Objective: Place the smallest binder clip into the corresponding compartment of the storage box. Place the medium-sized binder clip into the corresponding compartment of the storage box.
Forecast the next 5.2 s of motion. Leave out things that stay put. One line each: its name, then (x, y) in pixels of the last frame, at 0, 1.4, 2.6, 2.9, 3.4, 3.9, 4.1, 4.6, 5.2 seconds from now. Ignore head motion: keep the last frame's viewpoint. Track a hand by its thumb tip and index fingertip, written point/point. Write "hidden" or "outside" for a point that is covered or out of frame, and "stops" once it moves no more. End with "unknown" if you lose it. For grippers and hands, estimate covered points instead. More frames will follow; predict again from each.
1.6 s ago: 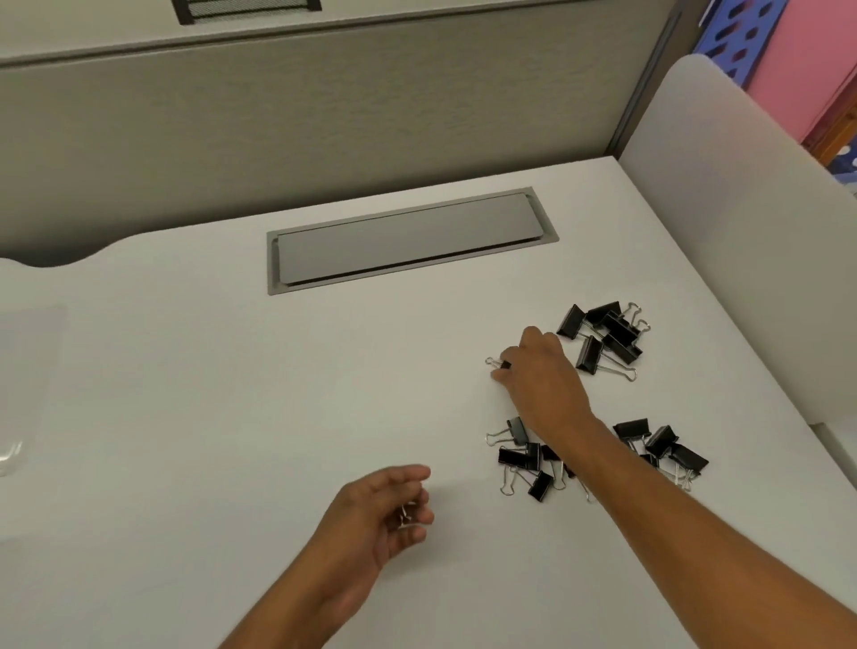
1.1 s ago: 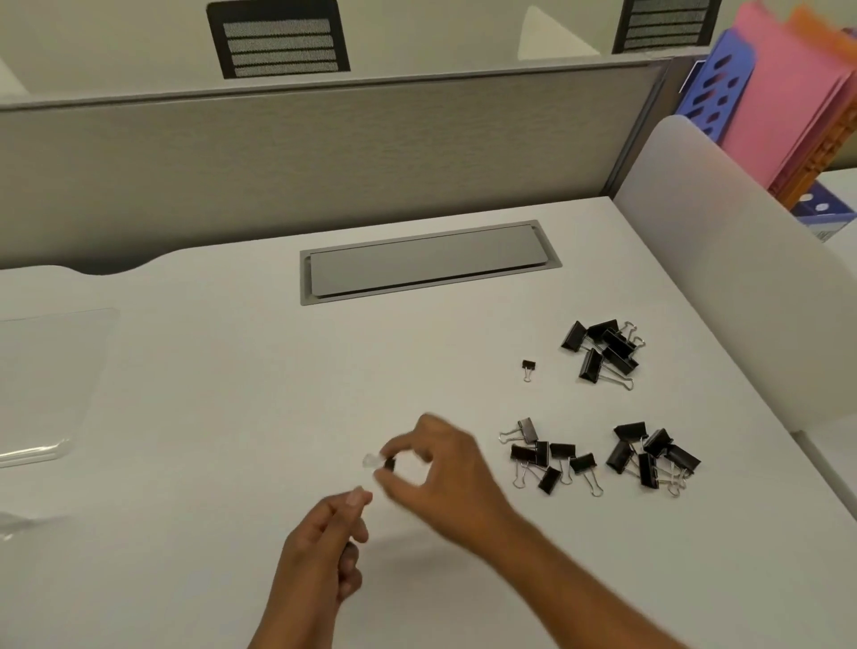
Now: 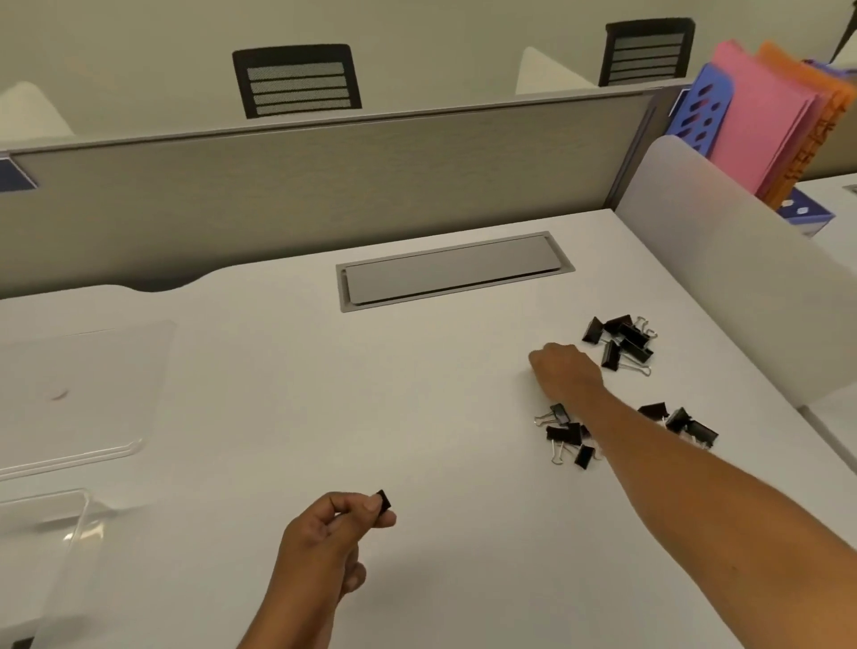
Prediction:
small black binder clip: (383, 502) hidden outside stops
medium black binder clip: (557, 435) (557, 435) (557, 435) (557, 435) (557, 435) (557, 435) (557, 435) (562, 435) (536, 453)
medium black binder clip: (613, 440) (613, 440) (613, 440) (613, 440) (613, 440) (613, 440) (613, 440) (610, 441) (632, 447)
left hand: (374, 497)/(372, 510) outside outside outside outside/(62, 607) (451, 562)/(452, 503) (555, 517)/(556, 465) (560, 454)/(557, 419) (543, 465)/(548, 444)
right hand: (552, 368)/(548, 374) outside outside outside (145, 637)/(133, 604) (486, 564)/(476, 528) (586, 504)/(575, 469) (620, 454)/(598, 412) (633, 417)/(604, 400)

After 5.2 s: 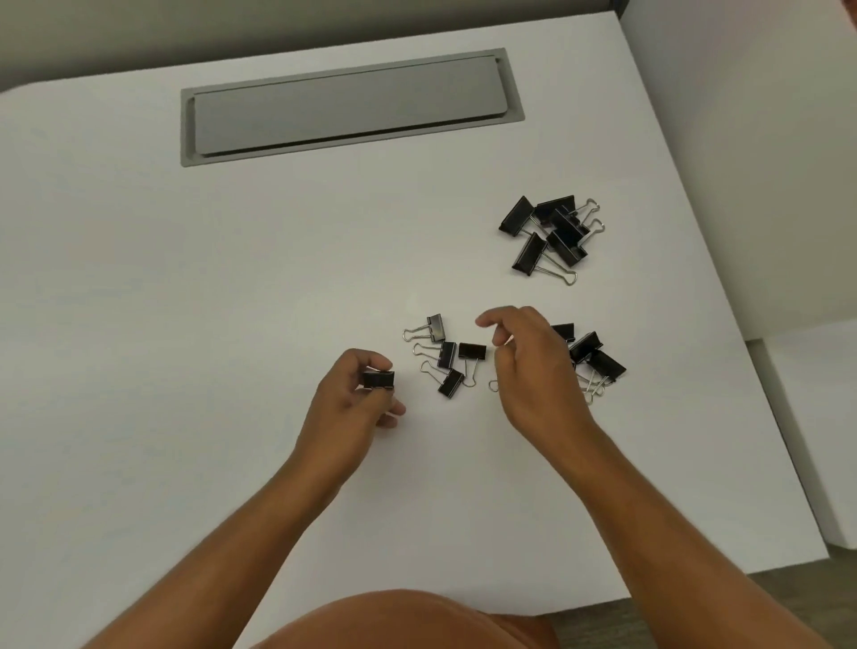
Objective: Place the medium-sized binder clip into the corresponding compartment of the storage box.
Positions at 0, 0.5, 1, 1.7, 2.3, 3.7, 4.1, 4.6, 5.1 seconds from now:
medium black binder clip: (378, 380) (369, 423) (257, 463) outside outside hidden outside stops
medium black binder clip: (471, 352) (475, 372) (294, 459) outside outside stops
medium black binder clip: (497, 384) (420, 442) (317, 520) outside outside hidden hidden hidden hidden
left hand: (381, 396)/(389, 373) (380, 447)/(383, 420) (271, 476)/(282, 459) outside outside outside outside (31, 492)/(24, 436) (363, 383)/(406, 341)
right hand: (511, 346)/(479, 321) (491, 385)/(480, 372) (260, 494)/(280, 477) outside outside outside outside (107, 473)/(78, 440) (427, 399)/(450, 352)

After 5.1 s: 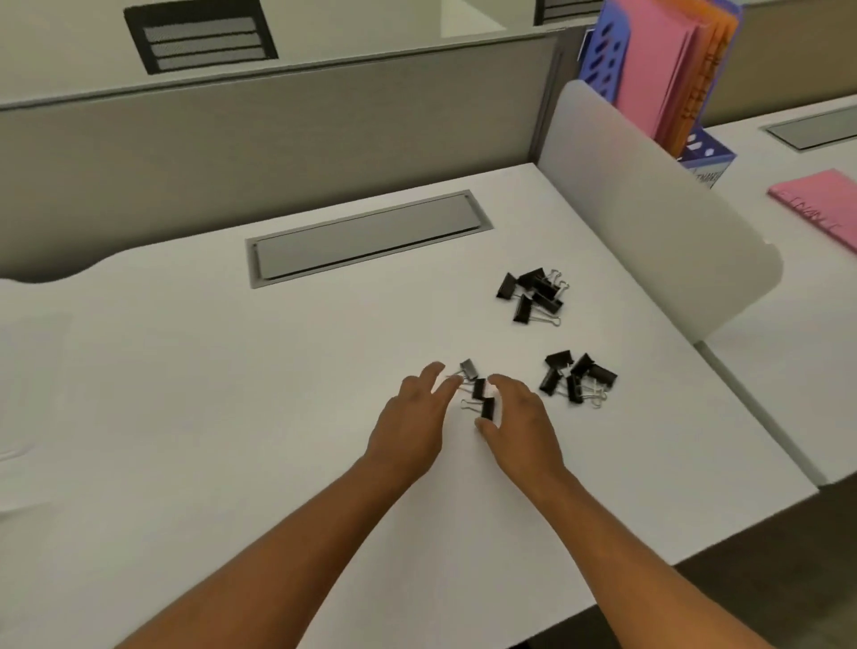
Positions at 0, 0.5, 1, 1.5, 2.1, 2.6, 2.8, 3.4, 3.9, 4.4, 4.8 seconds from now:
medium black binder clip: (469, 369) (450, 377) (433, 394) (428, 420) (250, 493) outside outside outside outside stops
medium black binder clip: (478, 388) (478, 388) (476, 386) (470, 401) (312, 448) outside outside outside stops
medium black binder clip: (487, 408) (517, 439) (513, 426) (508, 411) (348, 466) outside outside outside outside outside outside
left hand: (428, 414)/(456, 375) (448, 381)/(453, 372) (430, 394)/(430, 379) (451, 372)/(457, 398) (281, 475)/(285, 467) outside outside outside outside outside outside
right hand: (479, 420)/(489, 380) (507, 440)/(501, 421) (475, 389)/(488, 368) (468, 412)/(478, 394) (306, 453)/(307, 478) outside outside outside outside outside outside

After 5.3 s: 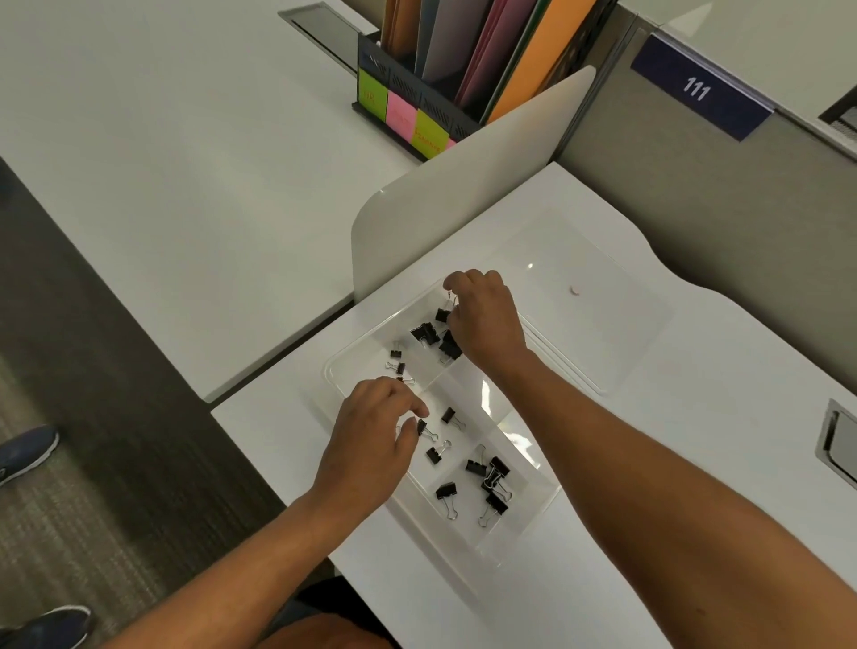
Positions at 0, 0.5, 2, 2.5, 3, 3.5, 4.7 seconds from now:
left hand: (412, 420)/(428, 413) (422, 413)/(439, 410) outside outside outside outside outside
right hand: (472, 312)/(452, 288) (496, 348)/(476, 330) outside outside outside outside outside

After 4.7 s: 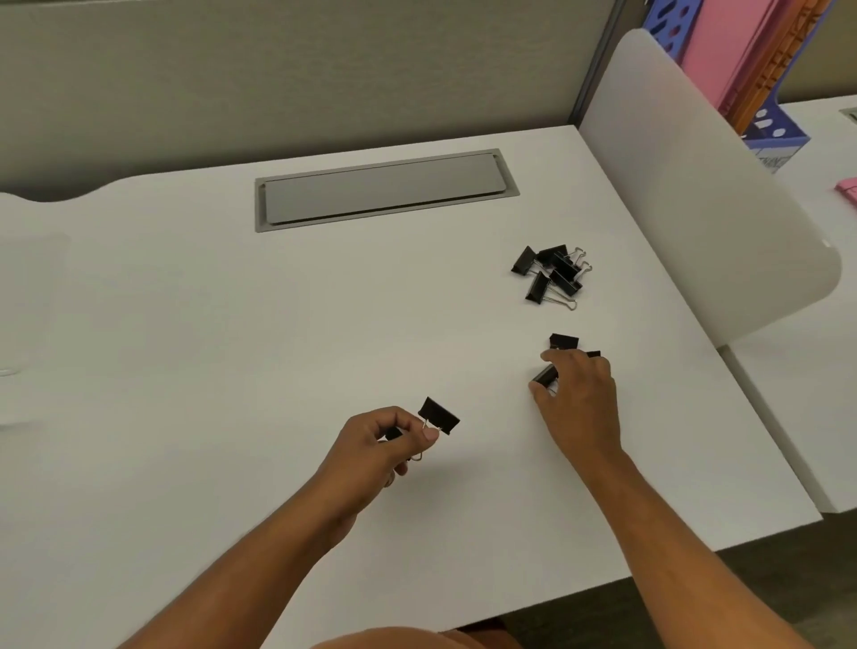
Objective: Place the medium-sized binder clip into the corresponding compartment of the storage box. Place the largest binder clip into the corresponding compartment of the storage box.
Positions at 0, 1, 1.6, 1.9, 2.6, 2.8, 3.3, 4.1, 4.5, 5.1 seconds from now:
large black binder clip: (392, 432) outside outside outside outside outside outside stops
large black binder clip: (439, 415) outside outside outside outside stops
large black binder clip: (546, 376) (9, 467) outside outside stops
large black binder clip: (564, 343) (564, 343) (564, 343) (564, 343) (564, 343) (564, 343) (564, 343) (564, 343) (571, 344) (538, 339)
large black binder clip: (592, 355) (592, 355) (592, 355) (592, 355) (592, 355) (592, 355) (592, 355) (592, 355) (587, 361) (627, 363)
left hand: (436, 431)/(427, 445) outside outside outside outside outside outside (503, 413)/(515, 369) (566, 356)/(570, 320) (537, 341)/(538, 330)
right hand: (537, 388)/(547, 361) outside outside outside outside outside outside (534, 401)/(540, 369) (583, 362)/(607, 346) (641, 370)/(624, 351)

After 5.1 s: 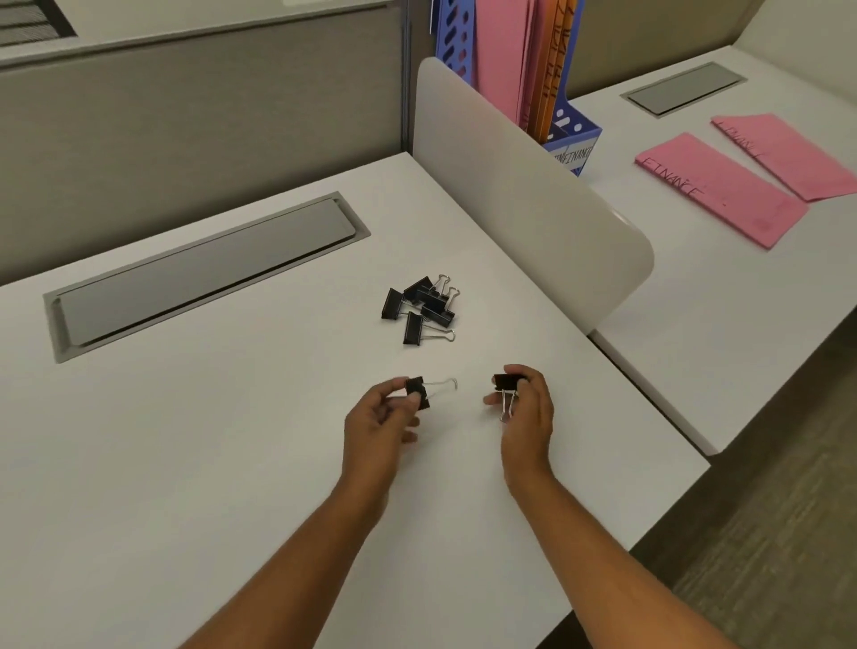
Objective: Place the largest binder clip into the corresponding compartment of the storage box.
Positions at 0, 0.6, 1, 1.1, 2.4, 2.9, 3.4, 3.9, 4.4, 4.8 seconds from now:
large black binder clip: (416, 392) (199, 582) outside outside hidden outside hidden hidden hidden hidden
large black binder clip: (509, 383) (258, 521) outside outside hidden outside hidden hidden hidden hidden
extra-large black binder clip: (412, 329) (412, 329) (412, 329) (412, 329) (412, 329) (412, 329) (412, 329) (412, 323) (404, 364) (335, 414)
pair of extra-large black binder clips: (435, 309) (435, 309) (435, 309) (435, 309) (435, 309) (435, 309) (435, 309) (436, 302) (430, 303) (429, 332)
left hand: (414, 398)/(413, 386) (186, 599)/(197, 573) outside outside outside outside (322, 519)/(311, 463) (421, 353)/(420, 309) (413, 367)/(408, 342) (352, 428)/(334, 381)
right hand: (521, 389)/(501, 375) (252, 522)/(247, 511) outside outside outside outside (356, 485)/(346, 450) (433, 312)/(439, 287) (431, 303)/(436, 291) (450, 334)/(434, 335)

